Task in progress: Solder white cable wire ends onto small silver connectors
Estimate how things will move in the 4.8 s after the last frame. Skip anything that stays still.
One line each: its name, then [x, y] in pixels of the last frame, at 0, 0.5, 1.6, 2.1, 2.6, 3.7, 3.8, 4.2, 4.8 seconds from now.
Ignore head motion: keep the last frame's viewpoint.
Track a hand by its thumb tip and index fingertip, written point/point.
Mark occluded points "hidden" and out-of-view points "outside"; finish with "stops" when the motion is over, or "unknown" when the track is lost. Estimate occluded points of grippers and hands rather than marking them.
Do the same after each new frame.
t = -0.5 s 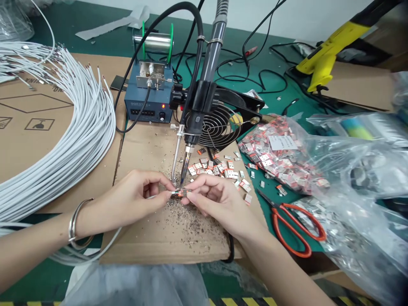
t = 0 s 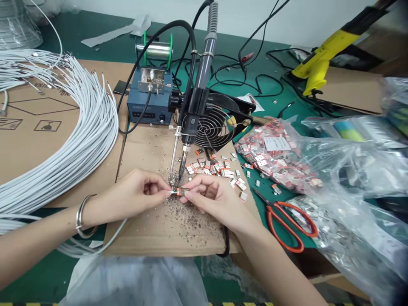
white cable: [117, 234] outside hidden hidden hidden hidden hidden hidden hidden
small silver and orange connector: [181, 192] [199, 257] hidden hidden hidden hidden hidden hidden hidden
white cable: hidden hidden hidden [7, 248] outside [47, 299] [47, 301] [44, 305] [48, 303]
left hand: [174, 196]/[171, 199] [183, 269]/[177, 265] [55, 177]/[52, 163] [30, 157]/[38, 160] unknown
right hand: [182, 200]/[183, 193] [199, 263]/[200, 259] unknown

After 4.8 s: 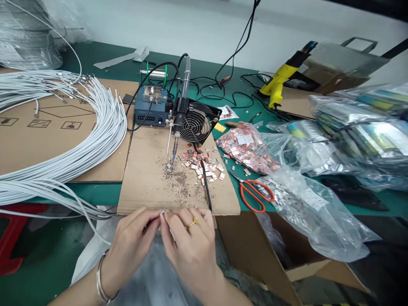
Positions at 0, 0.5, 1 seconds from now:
white cable: [91, 225] [95, 220] [101, 216]
left hand: [157, 222]/[163, 220] [163, 227]/[169, 228] [168, 229]/[168, 237]

